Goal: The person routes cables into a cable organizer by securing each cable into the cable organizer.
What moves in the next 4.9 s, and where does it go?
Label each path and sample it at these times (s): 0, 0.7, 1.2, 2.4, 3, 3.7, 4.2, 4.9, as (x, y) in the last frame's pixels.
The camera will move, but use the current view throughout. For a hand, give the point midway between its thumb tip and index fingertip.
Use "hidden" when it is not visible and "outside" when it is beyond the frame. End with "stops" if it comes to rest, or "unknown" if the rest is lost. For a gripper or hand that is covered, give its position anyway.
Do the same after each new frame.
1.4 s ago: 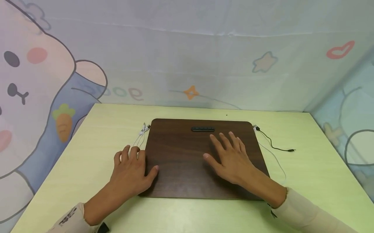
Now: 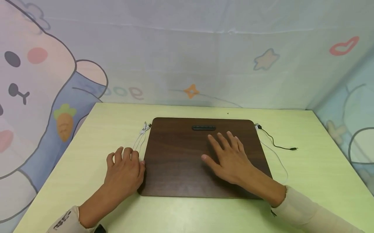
left hand: (141, 160) (135, 161) (132, 164) (128, 167) (128, 168) (128, 166) (133, 163) (134, 166)

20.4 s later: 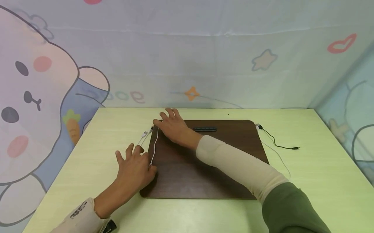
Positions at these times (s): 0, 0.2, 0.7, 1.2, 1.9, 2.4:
thin white cable: (155, 146) (156, 145) (160, 144) (165, 143) (170, 142) (174, 142)
left hand: (151, 162) (152, 161) (156, 160) (160, 158) (165, 157) (168, 158)
right hand: (162, 125) (163, 125) (167, 124) (171, 123) (177, 123) (180, 123)

